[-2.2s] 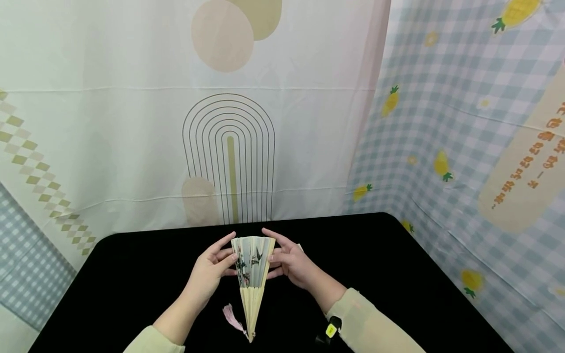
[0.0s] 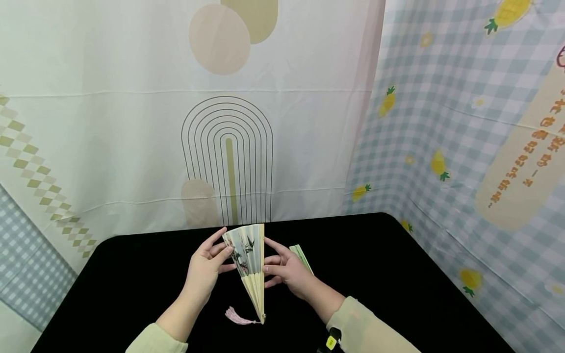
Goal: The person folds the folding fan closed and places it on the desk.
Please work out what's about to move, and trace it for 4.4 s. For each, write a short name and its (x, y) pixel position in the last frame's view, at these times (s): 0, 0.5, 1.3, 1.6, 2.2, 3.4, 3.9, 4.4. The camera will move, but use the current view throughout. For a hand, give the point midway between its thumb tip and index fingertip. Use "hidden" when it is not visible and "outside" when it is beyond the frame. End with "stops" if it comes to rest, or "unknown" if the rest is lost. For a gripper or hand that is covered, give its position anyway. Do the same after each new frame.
right hand: (265, 252) (264, 252) (260, 255) (259, 258) (256, 266) (254, 269) stops

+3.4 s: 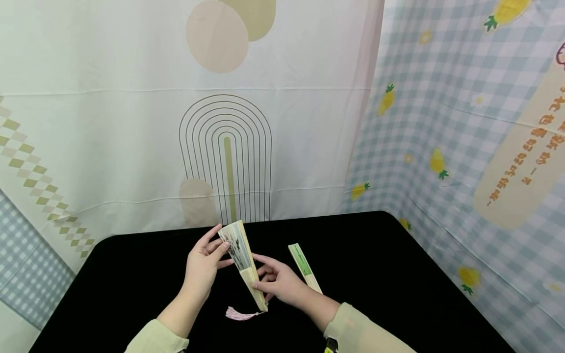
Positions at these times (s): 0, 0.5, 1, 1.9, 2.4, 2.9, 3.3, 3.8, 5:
painted folding fan with pink tassel: (245, 265) (245, 266) (245, 267) (244, 267) (244, 267) (246, 269) (247, 272) (250, 277) (253, 286)
left hand: (228, 233) (228, 233) (229, 233) (226, 233) (226, 233) (230, 236) (233, 238) (235, 245) (237, 262)
right hand: (253, 269) (252, 269) (252, 269) (254, 273) (255, 276) (257, 278) (258, 280) (260, 283) (262, 291)

